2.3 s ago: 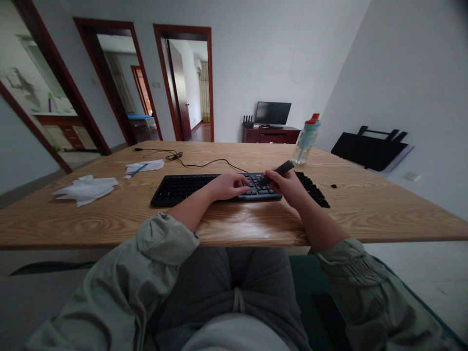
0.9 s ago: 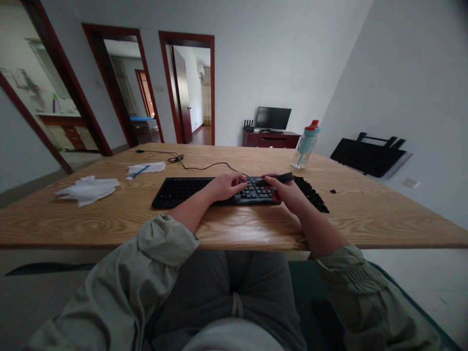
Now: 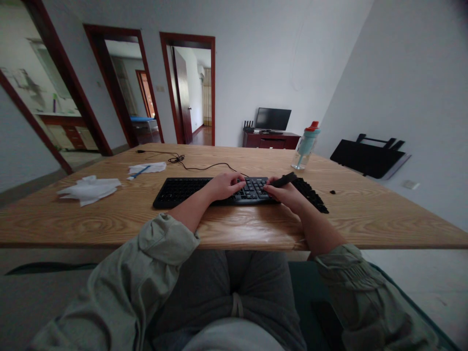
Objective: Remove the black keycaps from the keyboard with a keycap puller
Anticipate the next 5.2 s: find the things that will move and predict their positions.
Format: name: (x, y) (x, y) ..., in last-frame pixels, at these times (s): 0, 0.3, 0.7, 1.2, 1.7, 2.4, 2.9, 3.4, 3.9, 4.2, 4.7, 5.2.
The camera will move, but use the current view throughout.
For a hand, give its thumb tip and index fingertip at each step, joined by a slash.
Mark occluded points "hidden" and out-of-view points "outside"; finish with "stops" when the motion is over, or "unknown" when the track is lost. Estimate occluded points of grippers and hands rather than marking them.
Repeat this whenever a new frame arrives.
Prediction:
black keycap puller tool: (282, 181) (280, 181) (281, 181) (281, 181) (281, 183) (281, 180) (280, 182) (279, 182) (274, 178) (271, 173) stops
left hand: (245, 185)/(245, 185) (246, 185)/(245, 186) (251, 196)/(252, 196) (253, 195)/(254, 197) (254, 197)/(253, 201) (253, 197)/(251, 200) (254, 197)/(251, 200) (252, 197)/(251, 191) (254, 198)/(255, 187) (258, 198)/(256, 189) (248, 193)/(249, 191) (251, 197)/(251, 196)
right hand: (263, 187)/(267, 187) (262, 186)/(266, 187) (263, 188)/(266, 188) (263, 186)/(267, 186) (264, 187)/(267, 188) (263, 185)/(267, 186) (263, 187)/(267, 188) (260, 187)/(264, 185) (258, 186)/(258, 182) (258, 182)/(260, 179) (258, 185)/(259, 184) (255, 185)/(256, 182)

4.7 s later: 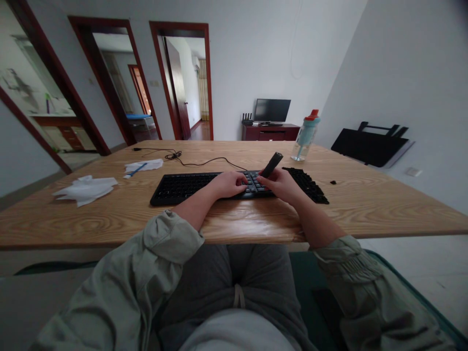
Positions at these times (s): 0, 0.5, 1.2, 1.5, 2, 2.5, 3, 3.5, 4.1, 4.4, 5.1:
black keycap puller tool: (270, 167) (267, 165) (276, 165) (279, 166) (276, 168) (276, 170) (276, 171) (280, 171) stops
left hand: (247, 187)/(247, 185) (250, 191)/(250, 190) (250, 193)/(249, 190) (249, 191)/(248, 190) (250, 191)/(248, 189) (251, 190)/(249, 193) (251, 191)/(247, 194) (252, 191)/(248, 193) (250, 192)/(248, 194) (251, 192)/(248, 195) (254, 193)/(251, 187)
right hand: (256, 179)/(258, 177) (253, 179)/(254, 176) (257, 175)/(262, 174) (259, 170)/(262, 173) (254, 172)/(258, 176) (256, 175)/(259, 180) (255, 177)/(258, 181) (263, 169)/(264, 180) (261, 170)/(262, 180) (261, 179)/(262, 182) (260, 181)/(262, 181)

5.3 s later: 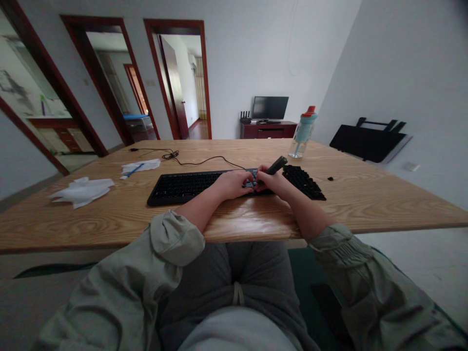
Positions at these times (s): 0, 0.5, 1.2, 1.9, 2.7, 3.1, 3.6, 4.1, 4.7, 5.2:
black keycap puller tool: (274, 168) (268, 167) (259, 165) (259, 167) (261, 170) (265, 171) (270, 172) (264, 184) (347, 151) (339, 171)
small black keycap: hidden hidden hidden hidden hidden hidden hidden hidden (321, 159) (340, 184)
left hand: (253, 191)/(252, 184) (247, 188)/(250, 187) (242, 186)/(245, 187) (245, 189)/(247, 190) (249, 190)/(250, 190) (250, 190)/(251, 187) (246, 176)/(245, 174) (250, 171)/(250, 176) (242, 177)/(241, 178) (241, 179)/(240, 181)
right hand: (254, 177)/(258, 176) (251, 181)/(255, 178) (247, 183)/(250, 180) (248, 188)/(249, 184) (248, 185)/(252, 184) (250, 183)/(254, 182) (253, 177)/(254, 176) (249, 177)/(248, 173) (318, 166)/(321, 165) (333, 172)/(347, 178)

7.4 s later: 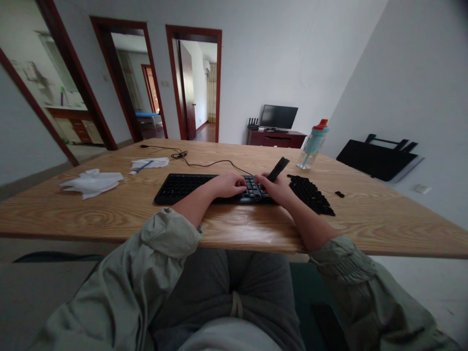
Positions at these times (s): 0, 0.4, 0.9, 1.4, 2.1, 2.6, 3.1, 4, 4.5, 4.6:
black keycap puller tool: (276, 172) (273, 172) (273, 172) (271, 171) (280, 175) (276, 179) stops
left hand: (246, 189)/(245, 191) (246, 190)/(245, 191) (251, 198)/(251, 199) (249, 199)/(249, 200) (243, 176)/(237, 183) (245, 178)/(238, 184) (245, 180)/(240, 185) (246, 194)/(250, 195) stops
right hand: (256, 175)/(256, 185) (254, 176)/(253, 183) (256, 173)/(257, 184) (255, 177)/(258, 180) (265, 174)/(267, 175) (262, 183)/(262, 181) unknown

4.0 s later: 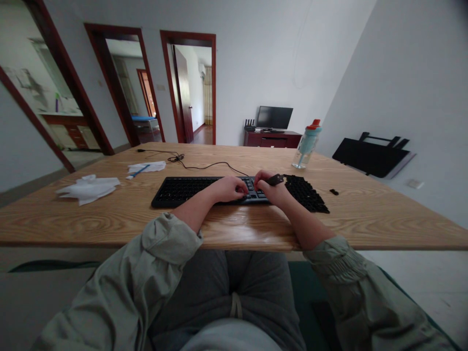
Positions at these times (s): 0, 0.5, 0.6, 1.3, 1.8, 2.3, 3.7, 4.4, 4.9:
black keycap puller tool: (273, 180) (271, 181) (271, 182) (270, 180) (269, 176) (265, 174) (258, 175) (258, 176) (258, 183)
right hand: (259, 184)/(256, 185) (259, 184)/(257, 186) (258, 186)/(256, 186) (252, 184)/(257, 182) (254, 180)/(257, 178) (253, 186)/(254, 188) (247, 194)/(246, 194) (248, 193)/(247, 195) (248, 196)/(248, 196)

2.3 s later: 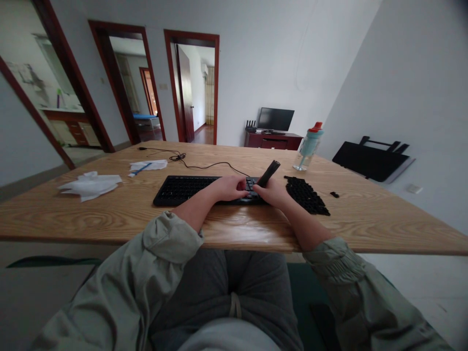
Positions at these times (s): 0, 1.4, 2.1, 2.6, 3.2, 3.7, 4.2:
black keycap puller tool: (267, 175) (259, 176) (259, 176) (259, 184) (273, 180) (287, 174) (287, 177)
left hand: (248, 196)/(244, 192) (243, 195)/(245, 197) (248, 200)/(246, 198) (247, 200)/(247, 199) (248, 200)/(246, 197) (251, 200)/(253, 198) (253, 201)/(254, 197)
right hand: (254, 187)/(255, 189) (249, 194)/(247, 194) (249, 194)/(248, 195) (249, 196)/(249, 197) (254, 184)/(258, 191) (265, 174)/(264, 183) (266, 174)/(266, 183)

